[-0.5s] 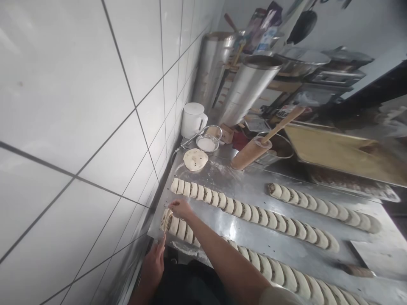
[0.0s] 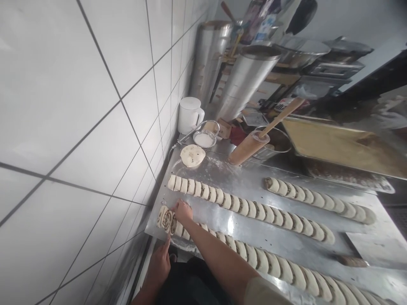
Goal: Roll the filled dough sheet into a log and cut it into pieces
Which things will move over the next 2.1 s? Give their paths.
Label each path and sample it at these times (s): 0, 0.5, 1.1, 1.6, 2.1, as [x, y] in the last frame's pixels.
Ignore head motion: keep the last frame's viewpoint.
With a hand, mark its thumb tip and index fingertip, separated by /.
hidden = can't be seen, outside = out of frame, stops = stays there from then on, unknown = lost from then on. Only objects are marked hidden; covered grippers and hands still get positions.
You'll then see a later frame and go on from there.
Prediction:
thin wooden stick: [171, 225] [179, 232] [188, 234] [187, 236] [197, 239]
left hand: [166, 252]/[170, 235] [175, 258]/[178, 242] [182, 263]/[186, 246] [184, 260]/[187, 245] [194, 266]/[196, 248]

